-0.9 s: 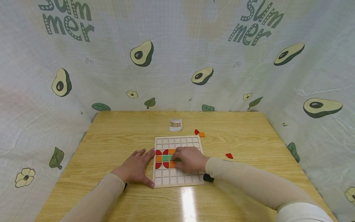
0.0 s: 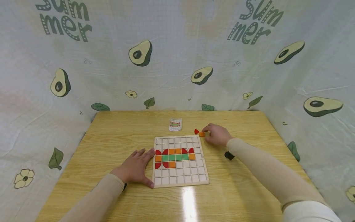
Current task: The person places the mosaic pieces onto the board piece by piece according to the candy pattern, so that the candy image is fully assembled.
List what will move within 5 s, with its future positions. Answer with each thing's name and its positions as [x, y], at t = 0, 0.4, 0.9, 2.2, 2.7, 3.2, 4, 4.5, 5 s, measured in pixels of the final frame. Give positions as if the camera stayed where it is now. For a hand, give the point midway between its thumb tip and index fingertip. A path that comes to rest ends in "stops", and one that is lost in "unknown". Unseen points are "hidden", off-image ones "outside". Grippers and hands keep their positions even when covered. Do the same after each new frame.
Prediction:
orange square tile: [202, 134] [201, 134] [204, 136] [189, 153] [182, 161] [179, 164] stops
right hand: [205, 136] [203, 136] [206, 137] [189, 156] [182, 163] [179, 167] [186, 157] [200, 135] [197, 132]

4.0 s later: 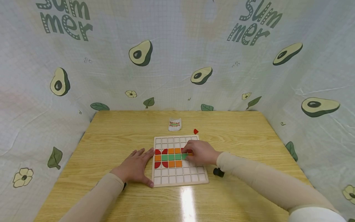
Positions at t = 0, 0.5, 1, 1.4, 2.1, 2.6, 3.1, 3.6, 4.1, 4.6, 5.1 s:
red quarter-circle tile: [196, 131] [196, 131] [195, 130] [198, 131] [204, 138] [206, 140] [208, 142] [207, 145] [207, 145] [205, 143] [187, 161]
right hand: [186, 157] [200, 134] [196, 132] [199, 133] [206, 140] [208, 143] [208, 145] [208, 146] [208, 147] [205, 147] [187, 165]

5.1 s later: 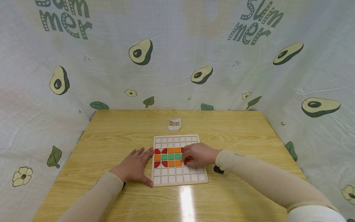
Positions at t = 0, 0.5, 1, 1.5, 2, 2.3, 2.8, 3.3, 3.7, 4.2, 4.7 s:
red quarter-circle tile: hidden hidden hidden hidden [228, 154] [227, 154] [226, 155] [225, 154] [204, 155] [193, 161] hidden
right hand: [187, 164] [185, 166] [185, 165] [207, 155] [230, 157] [229, 157] [229, 157] [228, 156] [206, 158] [194, 164] unknown

